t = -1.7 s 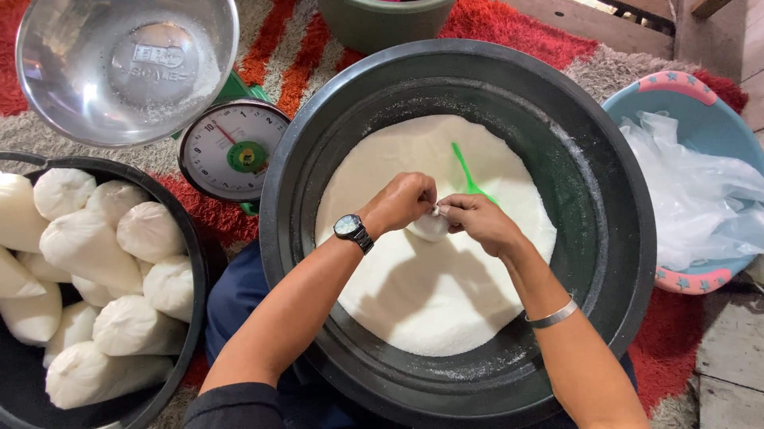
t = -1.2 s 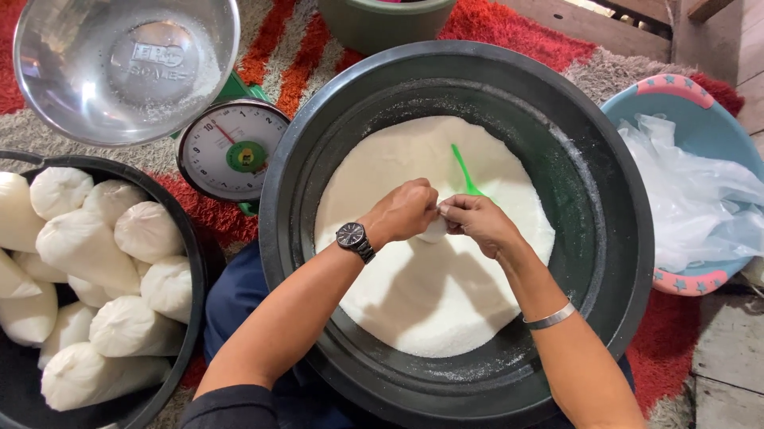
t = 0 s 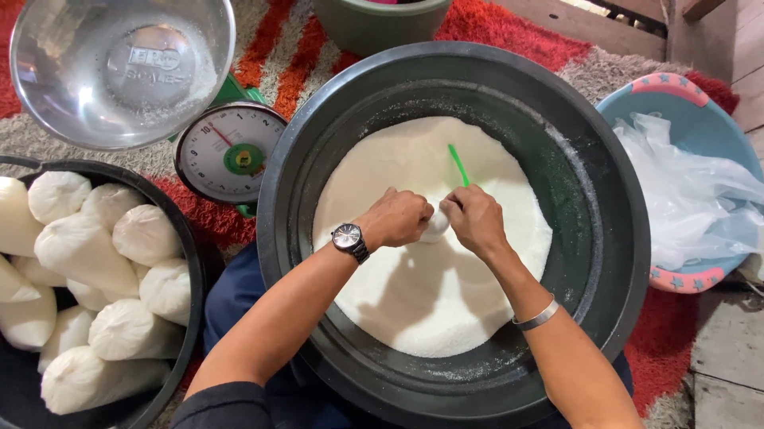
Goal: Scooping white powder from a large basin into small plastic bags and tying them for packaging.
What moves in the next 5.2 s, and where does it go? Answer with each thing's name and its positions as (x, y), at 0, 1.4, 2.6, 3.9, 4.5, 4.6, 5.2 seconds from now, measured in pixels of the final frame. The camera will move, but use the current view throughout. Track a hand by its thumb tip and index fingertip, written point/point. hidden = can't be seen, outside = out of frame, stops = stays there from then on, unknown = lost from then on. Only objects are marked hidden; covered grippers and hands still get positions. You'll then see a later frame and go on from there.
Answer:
tied plastic bag of white powder: (434, 224) (430, 226) (426, 228) (429, 226) (446, 180) (445, 181) (449, 185)
left hand: (421, 223)/(417, 228) (429, 209)/(426, 208) (424, 210)/(423, 212) (421, 227)/(443, 200) (454, 255)/(480, 237) (450, 253)/(480, 236) (447, 249)/(486, 228)
right hand: (446, 205)/(449, 208) (443, 204)/(441, 206) (433, 207)/(434, 209) (466, 178)/(455, 201) (481, 173)/(461, 184) (484, 174)/(465, 184) (482, 176)/(468, 189)

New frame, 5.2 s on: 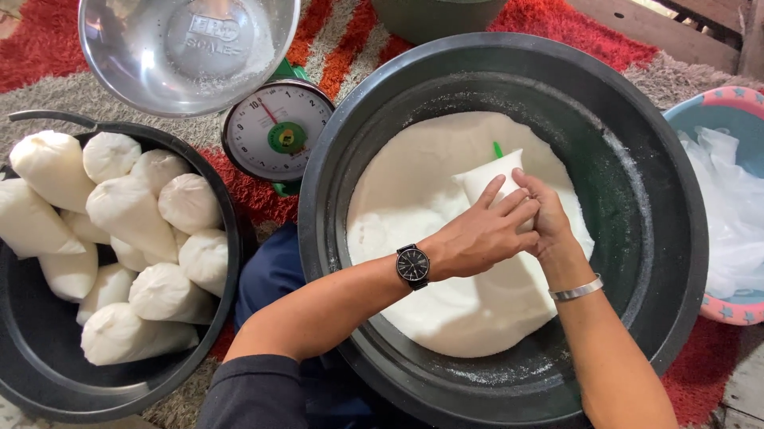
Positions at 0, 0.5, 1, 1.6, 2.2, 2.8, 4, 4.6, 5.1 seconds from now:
tied plastic bag of white powder: (495, 184) (513, 181) (507, 184) (493, 188) (455, 214) (13, 216) (122, 287) stops
left hand: (488, 249)/(534, 230) (499, 243)/(528, 233) (496, 242)/(533, 230) (497, 232)/(547, 218) (446, 231)/(476, 199) (49, 230)/(7, 196) (438, 196)/(448, 186) (469, 199)/(474, 200) (469, 206)/(470, 208)
right hand: (529, 178)/(512, 190) (538, 173)/(519, 183) (538, 172)/(516, 184) (533, 173)/(515, 187) (516, 173)/(495, 192) (501, 189)/(492, 195) (504, 200)/(511, 195) unknown

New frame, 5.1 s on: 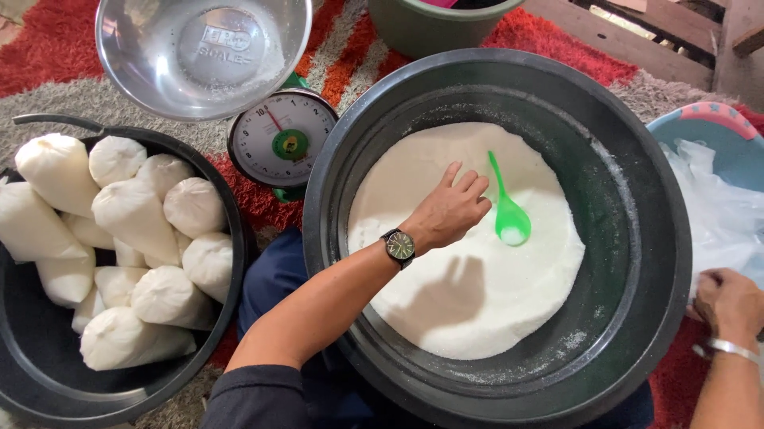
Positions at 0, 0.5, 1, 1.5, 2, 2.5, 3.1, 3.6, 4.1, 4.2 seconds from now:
clear open plastic bag: (731, 265) (748, 236) (522, 195) (488, 207) (486, 180) (488, 177) (495, 196) (487, 201) (486, 206) (475, 198)
left hand: (470, 205)/(472, 207) (472, 214)/(481, 204) (478, 211)/(487, 196) (459, 192)/(476, 168) (443, 145)/(461, 127) (464, 152)/(445, 129) (486, 185)/(488, 181) (469, 194)/(479, 188) (476, 209)/(493, 197) (455, 199)/(473, 187)
right hand: (710, 282)/(710, 279) (745, 237)/(745, 204) (579, 168)/(556, 187) (526, 174)/(523, 190) (549, 176)/(541, 190) (543, 193)/(536, 202) (507, 194)/(505, 200) (502, 200)/(507, 205) (525, 175)/(472, 187) (479, 200)/(483, 196)

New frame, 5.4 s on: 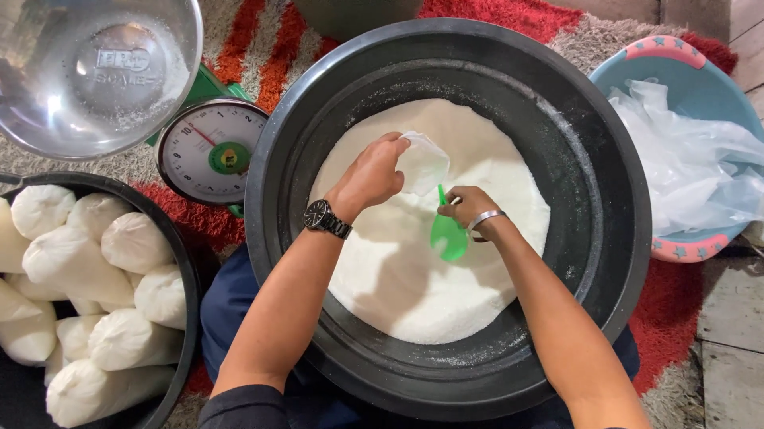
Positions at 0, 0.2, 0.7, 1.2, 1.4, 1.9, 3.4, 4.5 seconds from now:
green plastic scoop: (446, 224) (437, 206) (463, 185) (437, 201) (464, 184) (485, 151) (477, 153) (472, 159)
left hand: (399, 176)/(410, 144) (398, 176)/(404, 140) (407, 170)/(405, 129) (400, 174)/(398, 134) (397, 173)/(395, 135) (407, 182)/(410, 141) stops
right hand: (441, 210)/(446, 205) (434, 207)/(437, 196) (458, 187)/(457, 183) (427, 205)/(429, 201) (463, 179)/(462, 176) (496, 145)/(493, 141) (472, 149)/(475, 143) (462, 158)/(467, 146)

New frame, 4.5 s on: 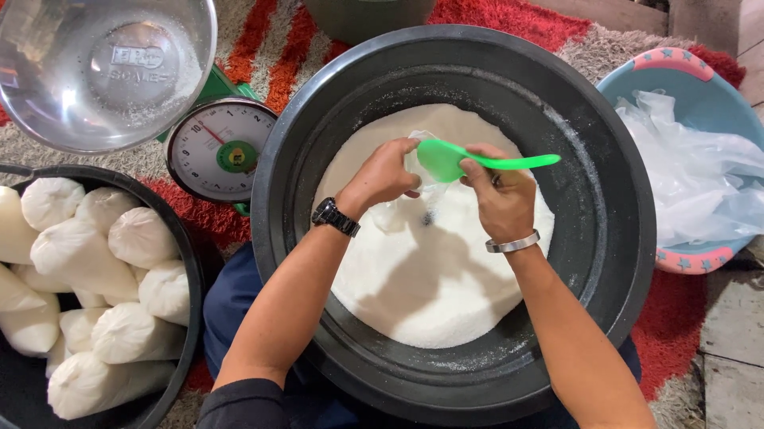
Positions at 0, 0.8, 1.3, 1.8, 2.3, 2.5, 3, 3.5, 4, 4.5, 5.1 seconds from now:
green plastic scoop: (477, 161) (442, 205) (432, 219) (501, 164) (484, 156) (483, 156) (483, 155) (481, 155) (481, 156) (481, 156) (475, 158)
right hand: (466, 161)/(471, 149) (436, 212)/(437, 205) (425, 221)/(427, 216) (506, 160)/(501, 157) (483, 154)/(485, 148) (481, 153)/(482, 148) (481, 153)/(482, 148) (476, 153)/(478, 147) (473, 153)/(477, 147) (472, 153)/(477, 148) (464, 159)/(471, 149)

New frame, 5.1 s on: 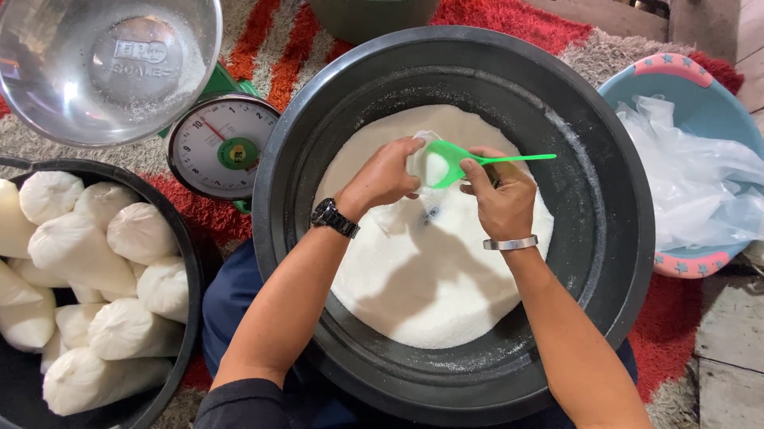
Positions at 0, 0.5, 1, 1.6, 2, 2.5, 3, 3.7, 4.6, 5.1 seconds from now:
clear open plastic bag: (417, 178) (418, 178) (425, 154) (428, 158) (423, 156) (421, 156) (418, 161) stops
green plastic scoop: (477, 161) (473, 166) (507, 165) (421, 229) (429, 219) (515, 145) (499, 140) (489, 144) stops
left hand: (414, 183)/(425, 140) (409, 181)/(418, 140) (409, 171)/(415, 122) (414, 175)/(418, 125) (412, 170)/(414, 121) (410, 171)/(413, 122) (413, 173)/(416, 122) stops
right hand: (466, 162)/(473, 153) (464, 168)/(469, 154) (504, 164)/(506, 159) (411, 242)/(414, 241) (423, 216)/(426, 213) (523, 138)/(518, 136) (507, 134)/(502, 132) (491, 137)/(489, 133) (484, 139)/(485, 133) (483, 140)/(484, 132)

